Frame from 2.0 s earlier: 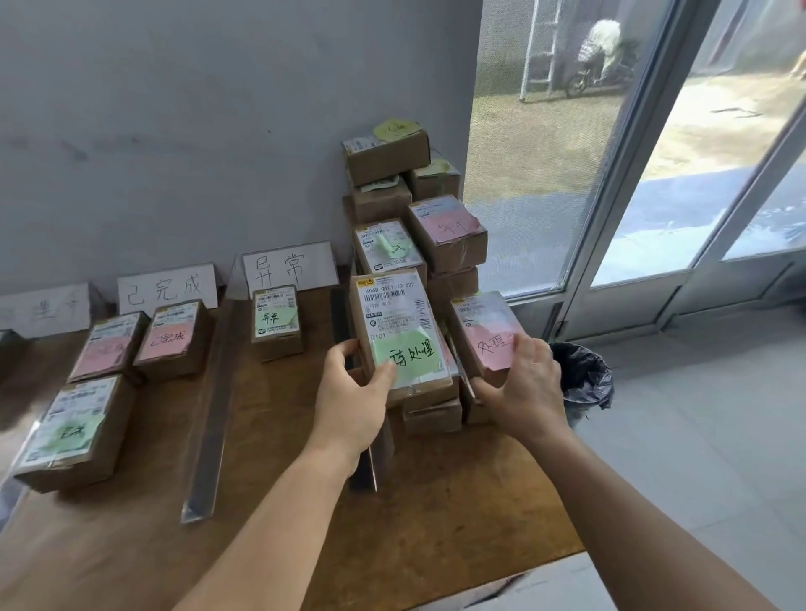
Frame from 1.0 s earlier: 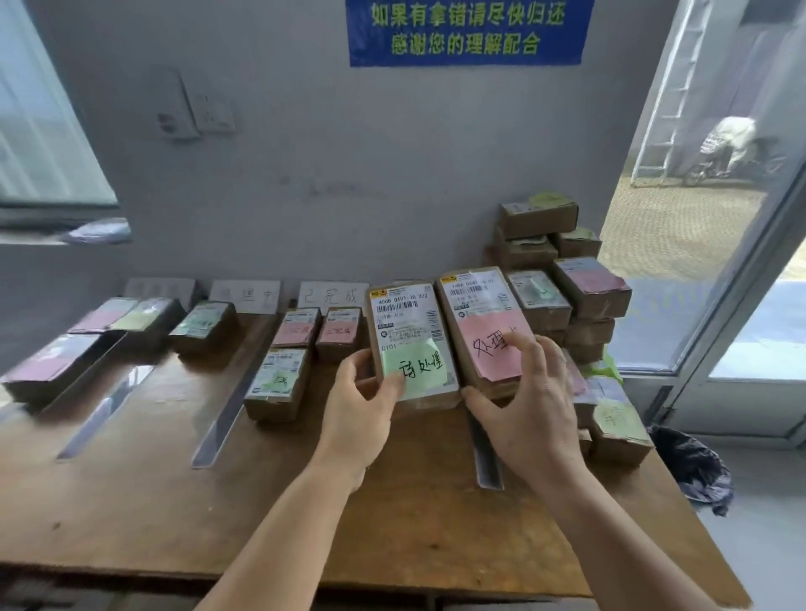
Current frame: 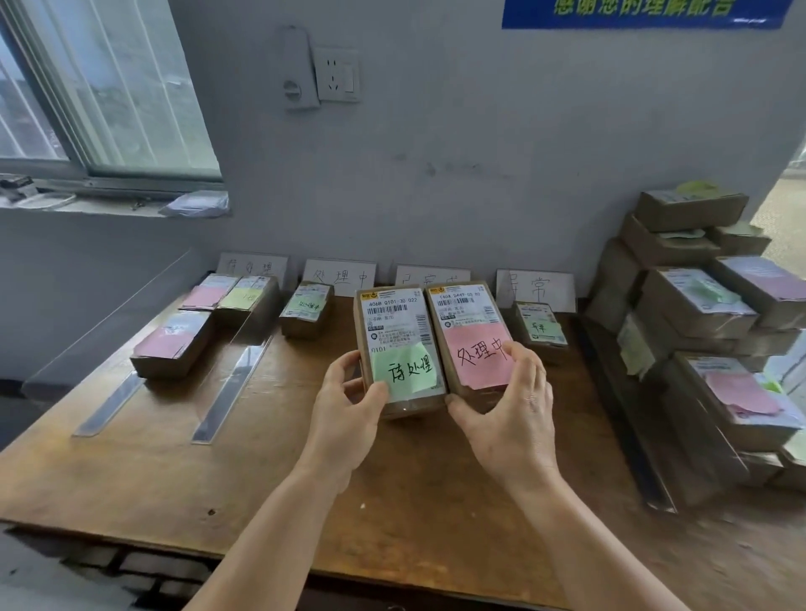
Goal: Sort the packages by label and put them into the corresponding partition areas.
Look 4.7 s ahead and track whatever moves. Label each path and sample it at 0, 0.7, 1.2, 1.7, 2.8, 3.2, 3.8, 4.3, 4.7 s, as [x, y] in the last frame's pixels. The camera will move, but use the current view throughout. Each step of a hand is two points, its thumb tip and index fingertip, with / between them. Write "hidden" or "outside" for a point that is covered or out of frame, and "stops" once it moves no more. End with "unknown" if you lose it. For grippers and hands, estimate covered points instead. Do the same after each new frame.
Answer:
cardboard box with green 待处理 note: [399, 349] [342, 299] [273, 307] [203, 312] [202, 357] [211, 342] stops
cardboard box with pink 处理中 note: [471, 340] [400, 288] [321, 288] [281, 345] stops
left hand: [386, 379]/[368, 349] [330, 324]/[313, 299] [244, 320]/[239, 301] [171, 329]/[173, 308] [180, 372]/[173, 367] [185, 367]/[199, 339] [196, 349]/[199, 324] [236, 331]/[242, 292] [358, 379]/[366, 330]
right hand: [447, 397]/[503, 341] [379, 335]/[410, 288] [291, 325]/[324, 286] [249, 366]/[288, 341] [190, 373]/[199, 365] [197, 358]/[207, 351] [198, 342]/[206, 315] [251, 339]/[280, 299] [381, 379]/[417, 331]

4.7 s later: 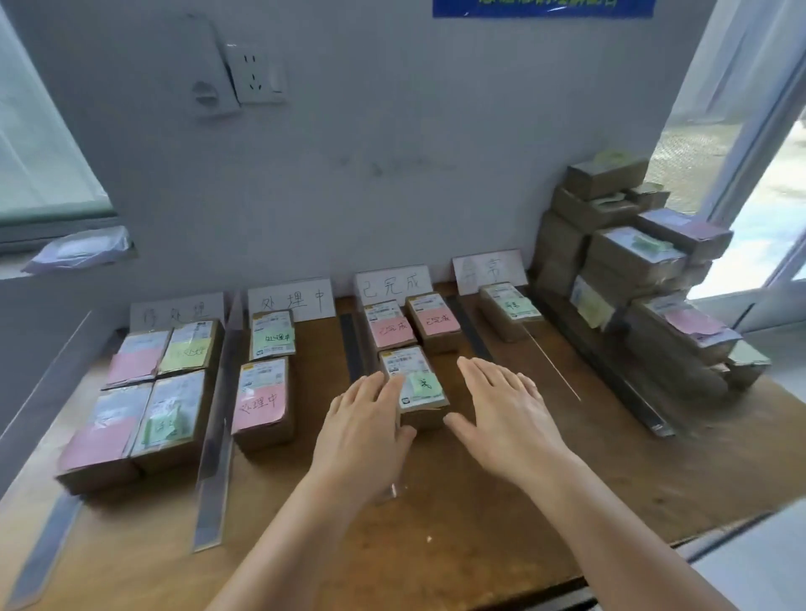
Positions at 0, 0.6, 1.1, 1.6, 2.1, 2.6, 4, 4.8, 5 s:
cardboard box with green 已完成 note: [636, 254] [636, 254] [636, 254] [636, 254] [636, 254] [629, 252] [633, 227] [519, 263] [512, 266]
cardboard box with pink 异常 note: [684, 234] [684, 234] [684, 234] [684, 234] [684, 234] [684, 234] [693, 198] [570, 274] [559, 285]
left hand: [414, 412]/[402, 356] [684, 414]/[660, 353] [700, 312]/[675, 271] [671, 258]/[632, 234] [661, 240]/[612, 236] [627, 246]/[616, 258] [633, 228]/[625, 228] [523, 270]/[510, 258] [515, 272]/[501, 260]
right hand: [439, 404]/[457, 343] [713, 418]/[725, 365] [736, 320]/[752, 291] [703, 262]/[702, 246] [694, 272]/[663, 247] [691, 267]/[660, 243] [700, 225]/[718, 198] [565, 292]/[589, 269] [554, 303]/[576, 282]

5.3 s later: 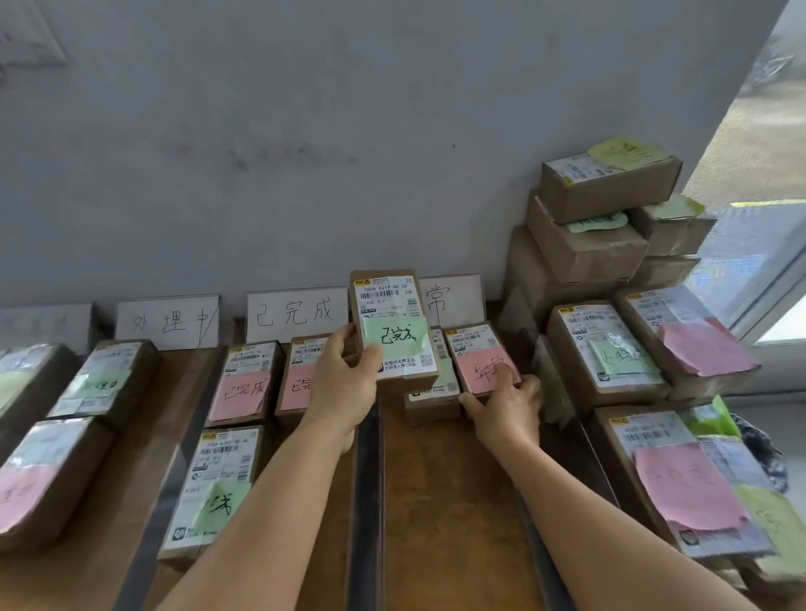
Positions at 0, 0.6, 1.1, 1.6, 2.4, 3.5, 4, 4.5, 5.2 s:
cardboard box with green 已完成 note: [393, 330] [392, 336] [313, 427] [310, 467] [297, 471] stops
cardboard box with pink 待处理 note: [683, 484] [683, 484] [683, 484] [683, 484] [683, 484] [683, 484] [683, 484] [683, 477] [706, 415]
left hand: [379, 345]/[363, 321] [372, 353]/[354, 326] [280, 459]/[276, 436] [299, 513]/[293, 498] [282, 513]/[281, 469] [621, 574]/[598, 462] [739, 530]/[675, 447] [722, 515]/[655, 450] [701, 434]/[657, 394]
right hand: [463, 391]/[499, 364] [431, 349]/[456, 313] [317, 494]/[312, 435] [310, 535]/[307, 497] [304, 522]/[298, 484] [622, 586]/[655, 476] [788, 556]/[796, 467] [732, 508]/[723, 482] [770, 444]/[760, 406]

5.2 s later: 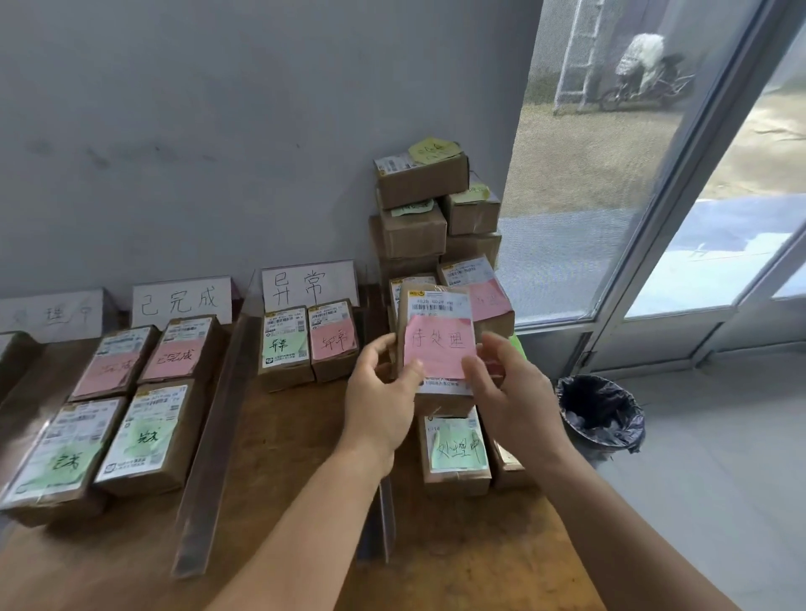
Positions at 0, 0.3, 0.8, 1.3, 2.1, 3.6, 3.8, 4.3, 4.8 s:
cardboard box with pink 待处理 note: [437, 343] [409, 329] [405, 322] [412, 320] [153, 381] outside outside outside outside
cardboard box with curled pink 待处理 note: [479, 292] [472, 294] [475, 294] [482, 277] [252, 322] outside outside outside outside
left hand: [418, 352]/[399, 329] [392, 334]/[369, 312] [387, 328]/[370, 309] [394, 330]/[377, 311] [88, 430]/[71, 407] outside outside outside outside
right hand: [464, 356]/[470, 332] [448, 327]/[505, 276] [452, 322]/[494, 282] [463, 319]/[504, 275] [197, 407]/[234, 335] outside outside outside outside

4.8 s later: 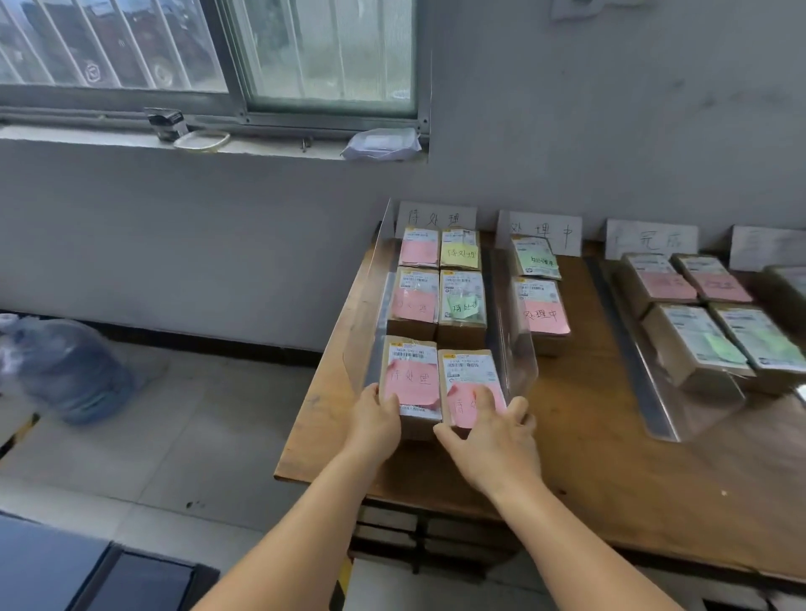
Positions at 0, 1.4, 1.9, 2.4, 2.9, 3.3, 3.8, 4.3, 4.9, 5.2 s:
cardboard box with pink 待处理 note: [412, 382] [408, 352] stops
cardboard box with curled pink 待处理 note: [472, 389] [456, 365] stops
left hand: [392, 389]/[389, 386] [455, 380]/[452, 321] [658, 399]/[669, 325] outside outside outside outside outside outside outside
right hand: [436, 418]/[476, 384] [472, 385]/[498, 323] [693, 418]/[746, 347] outside outside outside outside outside outside outside

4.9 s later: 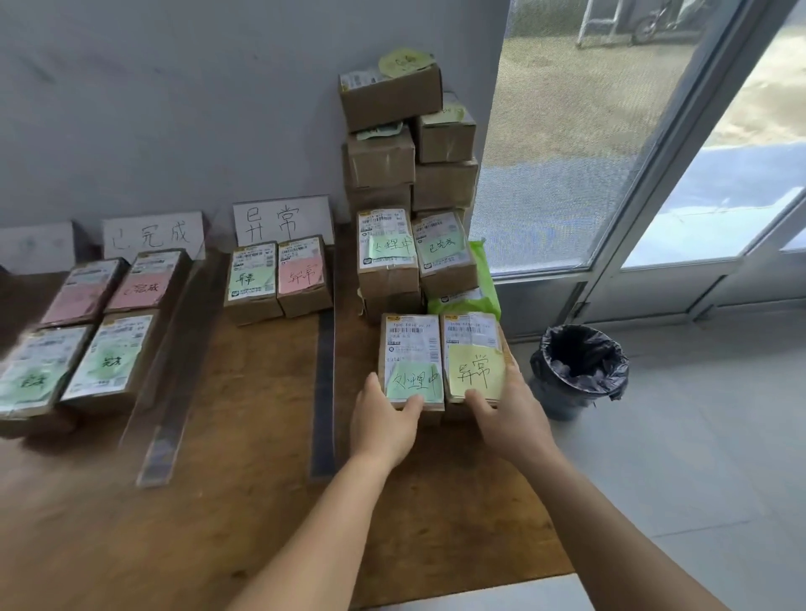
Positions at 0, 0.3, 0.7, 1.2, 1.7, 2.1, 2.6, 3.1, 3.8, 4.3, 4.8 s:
cardboard box with green 处理中 note: [412, 364] [418, 332] [384, 293] [210, 304] [47, 306] [43, 316] [60, 316] [35, 315] outside outside outside
cardboard box with yellow 异常 note: [475, 360] [492, 324] [477, 282] [316, 283] [192, 303] [237, 357] [243, 348] [225, 339] stops
left hand: [418, 391]/[386, 373] [428, 371]/[379, 342] [398, 351]/[336, 308] [211, 367]/[146, 326] [21, 364]/outside [25, 363]/outside [44, 357]/[2, 323] [16, 354]/outside outside outside outside
right hand: [467, 388]/[496, 362] [487, 364]/[523, 326] [484, 338]/[515, 286] [330, 335]/[352, 278] [192, 342]/[231, 296] [240, 371]/[273, 341] [228, 386]/[256, 337] [32, 327]/[81, 270] outside outside outside

